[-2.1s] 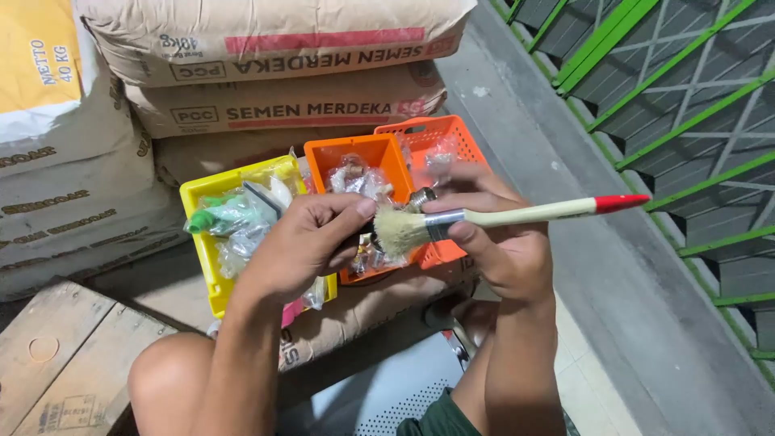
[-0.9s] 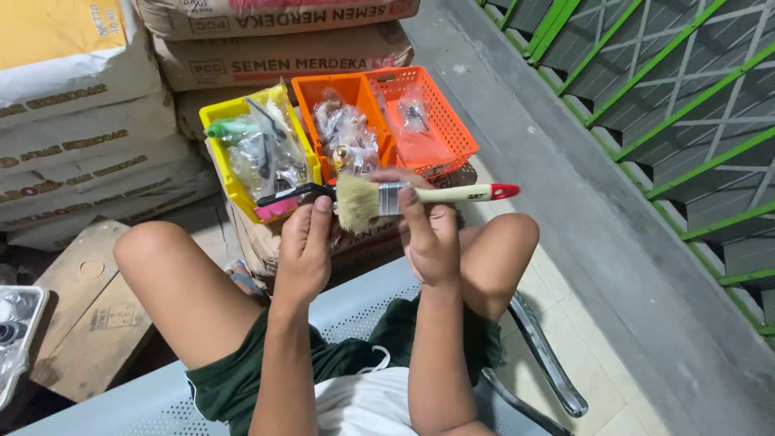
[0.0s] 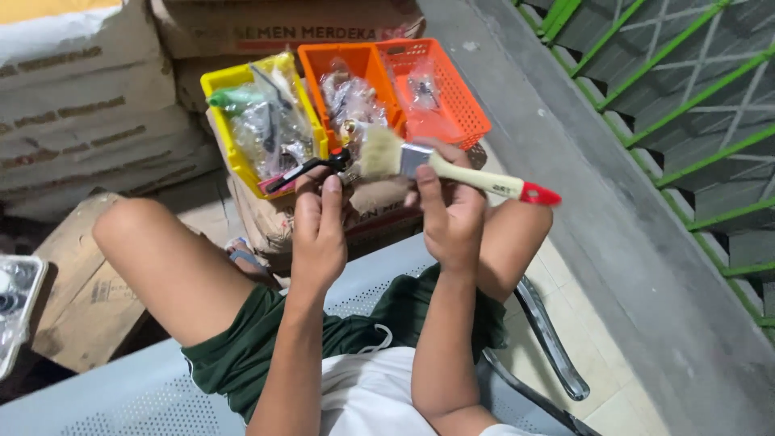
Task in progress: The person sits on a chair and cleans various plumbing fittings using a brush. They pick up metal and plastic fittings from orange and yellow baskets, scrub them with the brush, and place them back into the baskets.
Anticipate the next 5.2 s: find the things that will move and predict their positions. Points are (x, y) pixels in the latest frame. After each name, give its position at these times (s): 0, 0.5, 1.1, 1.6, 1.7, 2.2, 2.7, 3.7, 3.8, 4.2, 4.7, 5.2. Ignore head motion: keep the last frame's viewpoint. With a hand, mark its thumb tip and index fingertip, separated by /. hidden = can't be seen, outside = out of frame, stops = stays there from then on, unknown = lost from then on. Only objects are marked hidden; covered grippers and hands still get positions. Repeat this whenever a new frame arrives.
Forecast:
cream paintbrush with red tip: (454, 173) (427, 180) (439, 176) (431, 178) (434, 176) (446, 192) (457, 193) (444, 195) (440, 190) (447, 191) (456, 185) (453, 184)
metal tap with black lever: (337, 172) (322, 171) (332, 175) (329, 198) (331, 199) (343, 199) (341, 184) (341, 177) (348, 178) (345, 177) (340, 183) (326, 187)
left hand: (328, 179)/(342, 173) (313, 192)/(326, 185) (319, 173)/(329, 178) (302, 162)/(341, 172) (309, 169)/(336, 174) (333, 180)/(345, 176) (335, 183)/(347, 168) (332, 193)/(343, 158) (350, 190)/(356, 169) (355, 194)/(344, 162) (352, 193)/(341, 162) (327, 190)/(335, 164)
right hand: (425, 169)/(419, 140) (394, 176)/(385, 152) (412, 168)/(401, 146) (412, 172)/(392, 155) (419, 172)/(399, 155) (422, 184)/(403, 164) (432, 181)/(412, 162) (416, 185)/(400, 165) (418, 178)/(407, 151) (416, 181)/(407, 159) (430, 172)/(418, 147) (435, 177)/(418, 152)

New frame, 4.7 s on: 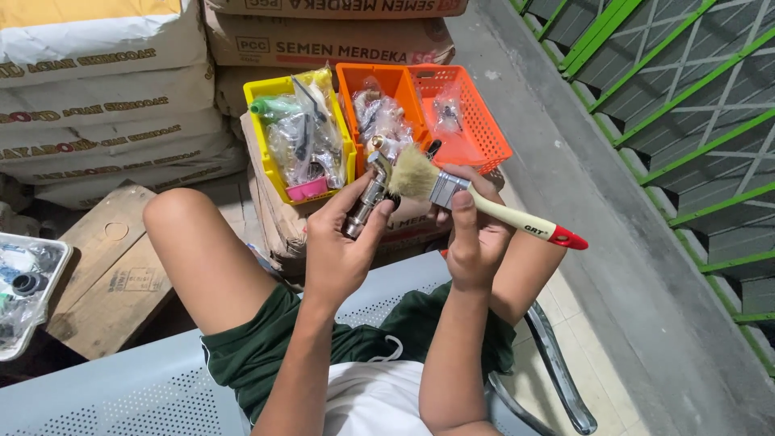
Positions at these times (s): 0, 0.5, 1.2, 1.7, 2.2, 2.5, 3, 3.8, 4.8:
cream paintbrush with red tip: (484, 205) (480, 204) (470, 215) (473, 210) (472, 211) (469, 207) (467, 208) (474, 210) (496, 201)
metal tap with black lever: (374, 194) (359, 196) (361, 202) (375, 205) (370, 209) (368, 202) (372, 204) (357, 193) (357, 186)
left hand: (385, 204)/(376, 174) (361, 199)/(368, 175) (353, 203)/(365, 193) (364, 197)/(391, 194) (352, 196)/(382, 200) (352, 194)/(379, 196) (365, 206)/(382, 190) (355, 205)/(345, 174) (363, 197)/(344, 175)
right hand: (461, 190)/(450, 166) (464, 195)/(448, 171) (450, 203)/(435, 185) (455, 198)/(441, 178) (447, 198)/(431, 183) (451, 194)/(430, 181) (449, 197)/(430, 180) (452, 195)/(435, 182) (480, 184)/(472, 164)

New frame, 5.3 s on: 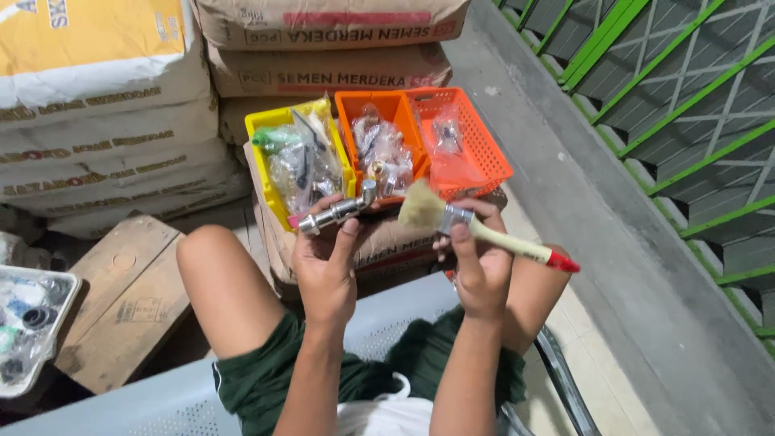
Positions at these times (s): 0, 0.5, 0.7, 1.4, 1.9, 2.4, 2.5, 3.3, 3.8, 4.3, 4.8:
cream paintbrush with red tip: (484, 233) (472, 186) (470, 139) (430, 113) (416, 122) (411, 115) (413, 115) (409, 114) (413, 124) (415, 128) (424, 122)
metal tap with black lever: (345, 211) (378, 169) (385, 154) (365, 128) (361, 152) (357, 141) (353, 148) (361, 149) (355, 133) (357, 136) (362, 138)
left hand: (355, 221)/(340, 197) (372, 167)/(385, 142) (372, 155)/(390, 151) (353, 116)/(369, 120) (342, 139)/(362, 141) (349, 147)/(359, 136) (352, 151)/(361, 138) (347, 150)/(369, 146) (334, 125)/(365, 120) (348, 138)/(359, 123) (356, 144)/(364, 131)
right hand: (460, 223)/(456, 204) (434, 182)/(433, 164) (435, 132)/(421, 111) (407, 112)/(397, 107) (389, 122)/(381, 111) (384, 121)/(369, 116) (386, 118)/(373, 112) (386, 113)/(376, 105) (385, 132)/(373, 128) (390, 130)/(382, 119) (397, 123)/(389, 120)

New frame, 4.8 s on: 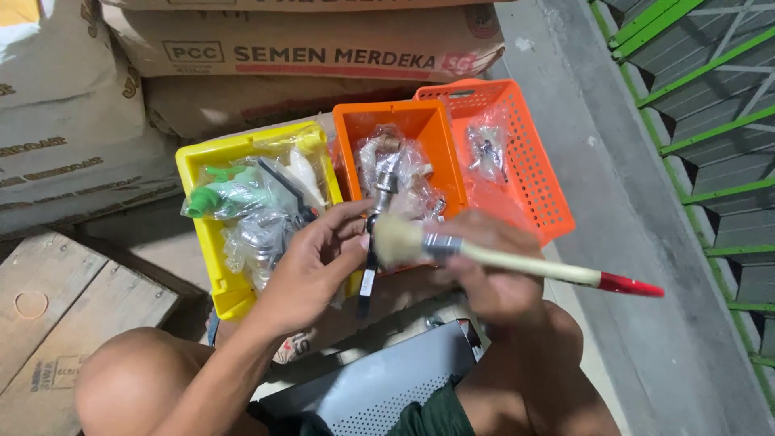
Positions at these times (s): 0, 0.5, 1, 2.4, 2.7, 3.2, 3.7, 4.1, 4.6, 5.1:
cream paintbrush with red tip: (503, 260) (494, 272) (495, 253) (400, 254) (385, 274) (372, 254) (338, 223) (306, 193) (306, 220) (411, 229)
metal tap with black lever: (377, 225) (372, 232) (367, 217) (365, 276) (365, 294) (346, 299) (358, 270) (396, 254) (427, 234) (528, 204)
left hand: (368, 244)/(378, 205) (369, 241)/(393, 229) (355, 225)/(373, 223) (355, 232)/(402, 218) (390, 269)/(413, 258) (367, 232)/(388, 236) (329, 199)/(353, 204) (309, 191)/(331, 175) (328, 227)/(336, 215) (374, 241)/(440, 232)
right hand: (451, 253)/(433, 231) (434, 263)/(415, 240) (445, 232)/(425, 210) (391, 262)/(368, 299) (393, 303)/(378, 330) (357, 310)/(340, 295) (378, 243)/(341, 268) (428, 208)/(364, 202) (445, 204)/(403, 193) (505, 212)/(502, 181)

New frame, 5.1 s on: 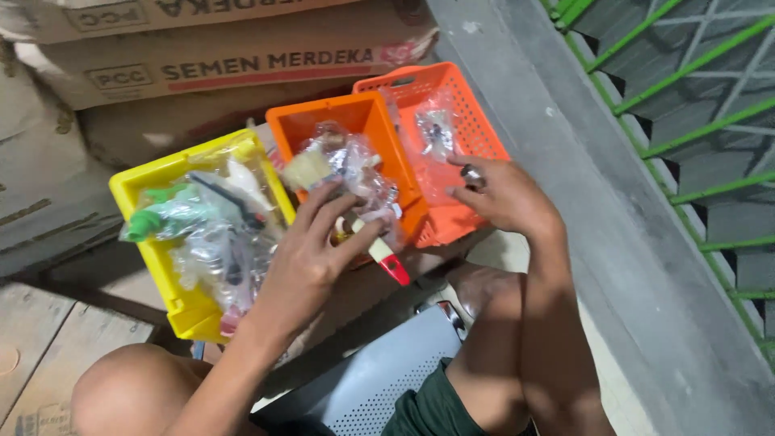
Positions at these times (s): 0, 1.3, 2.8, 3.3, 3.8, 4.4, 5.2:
cream paintbrush with red tip: (349, 218) (354, 244) stops
metal tap with black lever: (473, 178) (442, 180) (456, 213) (535, 275) (417, 206) (397, 191) (389, 194)
clear plastic bag: (441, 191) (438, 179) (375, 198) (356, 202) (322, 185) (345, 189) (369, 197)
left hand: (325, 237)/(382, 217) (352, 247)/(364, 225) (370, 201)/(354, 194) (336, 189)/(329, 170) (372, 188)/(364, 174) (381, 215)/(382, 192) (374, 194)/(389, 180)
right hand: (453, 190)/(447, 160) (438, 204)/(443, 189) (412, 189)/(427, 165) (627, 301)/(508, 236) (383, 212)/(384, 168) (406, 170)/(397, 159) (393, 200)/(412, 160)

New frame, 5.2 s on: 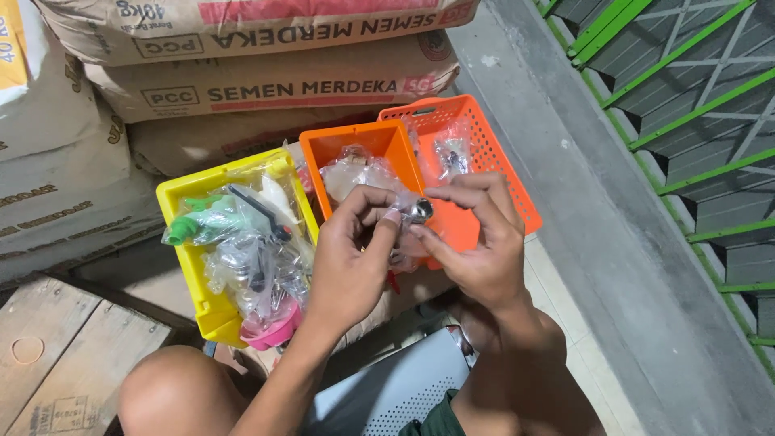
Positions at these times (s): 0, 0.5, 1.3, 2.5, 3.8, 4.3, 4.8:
metal tap with black lever: (409, 216) (396, 231) (401, 240) (429, 218) (422, 239) (400, 229) (399, 232)
clear plastic bag: (394, 218) (413, 225) (416, 237) (432, 219) (409, 250) (400, 232) (397, 236)
left hand: (396, 215)/(410, 203) (379, 214)/(384, 201) (382, 218)/(386, 228) (375, 237)/(375, 229) (394, 252)/(397, 227) (380, 226)/(388, 215) (375, 231)/(385, 222)
right hand: (412, 222)/(433, 186) (448, 198)/(452, 228) (459, 198)/(450, 221) (462, 208)/(484, 199) (413, 249)/(417, 205) (434, 211)/(431, 202) (439, 220)/(424, 215)

